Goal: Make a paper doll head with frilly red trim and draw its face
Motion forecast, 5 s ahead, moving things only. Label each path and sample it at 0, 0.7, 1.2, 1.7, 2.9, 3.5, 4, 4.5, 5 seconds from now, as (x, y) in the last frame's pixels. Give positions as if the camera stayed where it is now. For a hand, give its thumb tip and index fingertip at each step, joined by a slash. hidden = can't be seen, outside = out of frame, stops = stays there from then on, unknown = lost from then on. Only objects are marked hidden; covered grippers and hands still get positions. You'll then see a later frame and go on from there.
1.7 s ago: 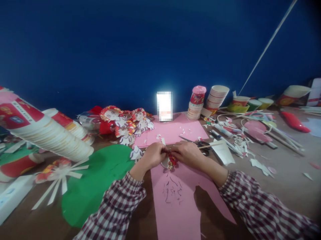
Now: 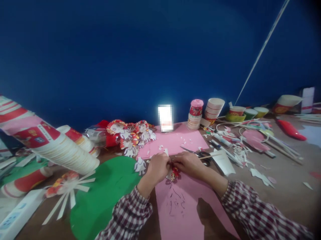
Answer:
paper cup doll head with frilly red strips: (173, 173) (174, 171) (173, 172) (173, 172) (173, 173) (173, 189) (173, 187) (172, 185) (173, 189)
thin wooden stick: (202, 158) (202, 158) (201, 158) (207, 157) (240, 184) (201, 168) (197, 170) (195, 171) (194, 169)
left hand: (167, 165)/(170, 166) (168, 164)/(170, 166) (169, 164)/(170, 166) (169, 165)/(172, 159) (160, 167)/(158, 159) (161, 175)/(166, 162) (163, 175)/(168, 162) (158, 161)/(156, 153) (171, 166)/(170, 153)
right hand: (176, 163)/(174, 164) (177, 163)/(174, 164) (177, 163)/(176, 164) (181, 162)/(181, 160) (201, 180)/(195, 181) (187, 164)/(187, 167) (182, 164)/(181, 165) (178, 162)/(175, 162) (175, 159)/(172, 164)

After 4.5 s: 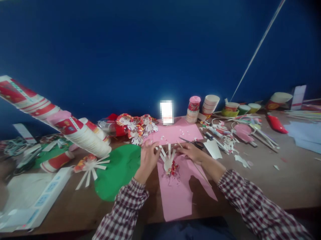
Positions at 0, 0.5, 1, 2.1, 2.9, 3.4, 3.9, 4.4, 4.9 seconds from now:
thin wooden stick: (189, 155) (188, 154) (197, 149) (196, 144) (196, 143) (196, 146) stops
left hand: (160, 148)/(158, 142) (170, 152)/(170, 142) (172, 148)/(173, 147) stops
right hand: (176, 148)/(174, 149) (173, 146)/(171, 150) (178, 142)/(177, 142) (176, 145)/(173, 145) stops

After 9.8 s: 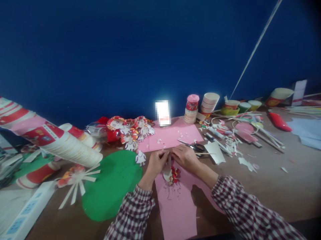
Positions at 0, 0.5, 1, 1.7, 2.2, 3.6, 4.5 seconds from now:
left hand: (169, 152)/(172, 156) (169, 152)/(169, 158) (169, 154)/(171, 154) (169, 155)/(166, 148) (169, 152)/(169, 158) (168, 156)/(171, 153) (167, 158)/(171, 155)
right hand: (172, 153)/(173, 155) (172, 153)/(174, 155) (172, 153)/(171, 153) (172, 154)/(168, 151) (173, 154)/(172, 154) (172, 154)/(173, 154) (172, 155)/(173, 157)

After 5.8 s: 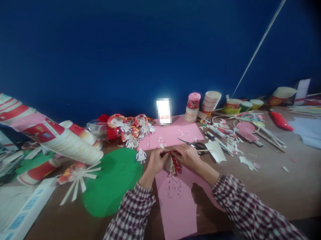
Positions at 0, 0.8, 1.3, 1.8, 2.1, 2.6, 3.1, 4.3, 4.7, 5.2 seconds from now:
left hand: (169, 153)/(172, 152) (168, 154)/(172, 152) (167, 156)/(172, 152) (167, 157)/(172, 153) (169, 153)/(171, 158) (170, 153)/(172, 152) (168, 156)/(172, 153) (169, 153)/(172, 153) (167, 154)/(172, 154) (166, 156)/(171, 155)

